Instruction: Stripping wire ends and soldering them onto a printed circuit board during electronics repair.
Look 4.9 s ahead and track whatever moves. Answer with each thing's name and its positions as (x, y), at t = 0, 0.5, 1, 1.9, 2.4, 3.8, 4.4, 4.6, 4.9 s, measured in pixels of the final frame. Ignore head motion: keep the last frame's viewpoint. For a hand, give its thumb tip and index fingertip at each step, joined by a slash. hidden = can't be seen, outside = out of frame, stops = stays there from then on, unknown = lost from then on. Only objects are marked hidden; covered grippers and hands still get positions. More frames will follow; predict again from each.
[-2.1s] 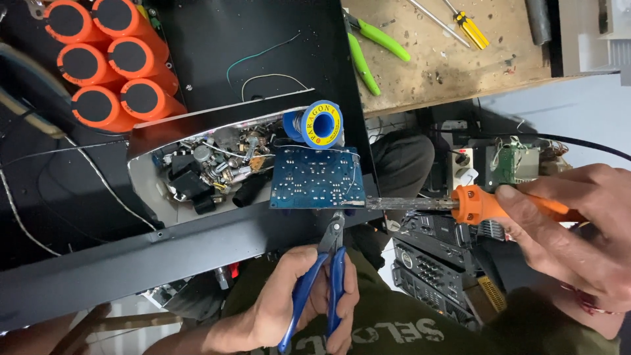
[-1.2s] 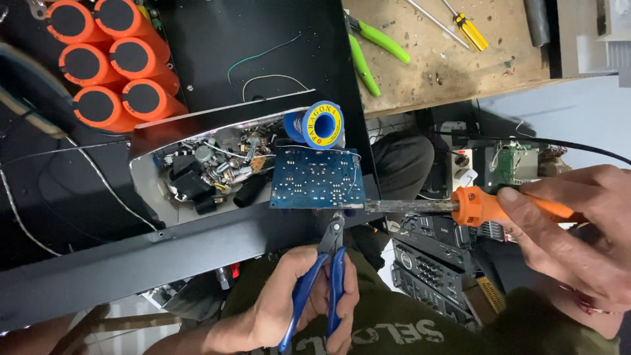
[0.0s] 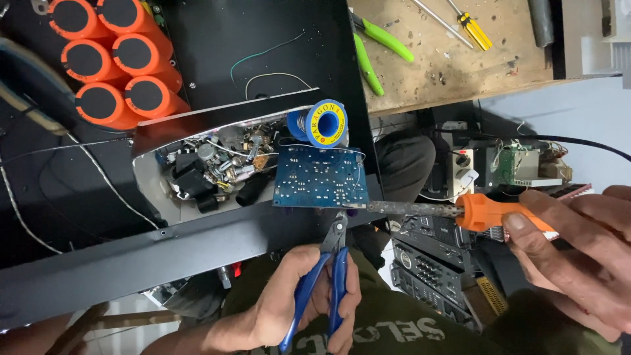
left hand: (319, 248)/(353, 290) (320, 247)/(352, 290) (320, 247)/(353, 291) (321, 247)/(353, 292) (321, 248)/(348, 302) (332, 249)/(351, 287) stops
right hand: (538, 264)/(509, 218) (523, 235)/(510, 192) (511, 220)/(497, 189) (500, 219)/(491, 191) (505, 223)/(491, 192) (534, 261)/(508, 208) (527, 249)/(514, 203) stops

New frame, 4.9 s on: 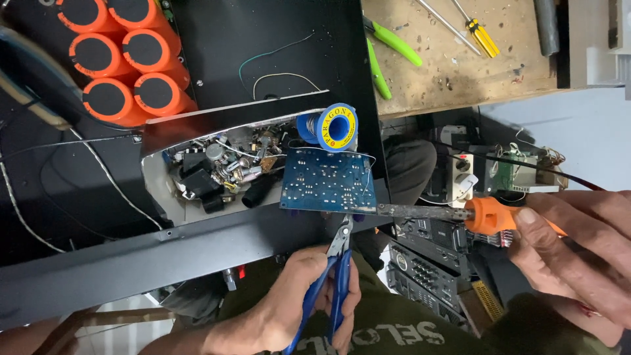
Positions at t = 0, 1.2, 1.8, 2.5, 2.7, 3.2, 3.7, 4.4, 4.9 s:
orange-handled soldering iron: (482, 215) (488, 229) (484, 231) (485, 225) (485, 225) (524, 191) (493, 132) (423, 160) (420, 159)
right hand: (536, 258)/(520, 210) (536, 276)/(522, 235) (529, 279)/(520, 235) (535, 253)/(522, 216) (533, 257)/(524, 217) (556, 204)/(561, 229) (498, 165)/(490, 145) (377, 198)/(386, 193) (372, 202)/(384, 196)

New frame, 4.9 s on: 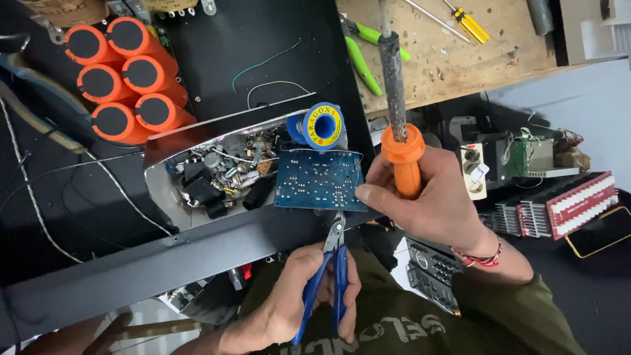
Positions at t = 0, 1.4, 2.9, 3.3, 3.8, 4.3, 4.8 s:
orange-handled soldering iron: (402, 143) (402, 218) (420, 200) (423, 183) (421, 179) (400, 169) (411, 168)
blue-handled flush cutters: (330, 265) (340, 303) (342, 306) (338, 307) (337, 301) (327, 293) outside
blue printed circuit board: (319, 180) (319, 226) (327, 228) (327, 221) (323, 215) (317, 201) (319, 196)
left hand: (331, 249)/(352, 287) (334, 299)/(361, 313) (339, 295)/(364, 321) (335, 294)/(367, 327) (331, 290)/(365, 318) (331, 295)/(359, 305) outside
right hand: (361, 189)/(372, 182) (360, 246)/(375, 245) (370, 243)/(381, 243) (371, 237)/(384, 235) (366, 233)/(383, 234) (358, 223)/(372, 224) (377, 214)/(379, 216)

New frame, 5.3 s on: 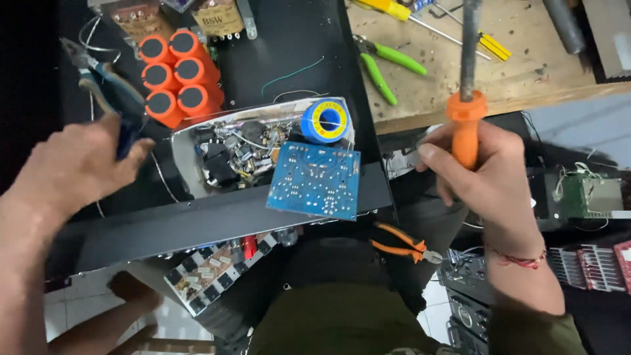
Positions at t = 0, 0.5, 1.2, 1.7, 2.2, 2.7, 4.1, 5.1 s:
orange-handled soldering iron: (466, 106) (365, 70) (363, 64) (368, 60) (440, 98) (393, 151) (338, 138) (411, 167)
blue-handled flush cutters: (126, 136) (141, 173) (128, 156) (128, 156) (141, 150) (259, 264) (248, 216) (233, 208)
blue printed circuit board: (314, 180) (314, 180) (314, 180) (314, 180) (314, 180) (314, 180) (296, 161) (293, 160)
left hand: (151, 144)/(113, 143) (160, 160)/(123, 148) (197, 193)/(186, 181) (104, 168)/(83, 158) (154, 163)/(123, 143) (269, 277)/(244, 226) (274, 231)/(234, 193) (252, 234)/(223, 198)
right hand: (423, 148)/(426, 150) (344, 132)/(354, 112) (325, 145)/(340, 136) (335, 130)/(349, 110) (395, 130)/(402, 125) (365, 186)/(370, 175) (325, 181)/(334, 177) (434, 185)/(419, 143)

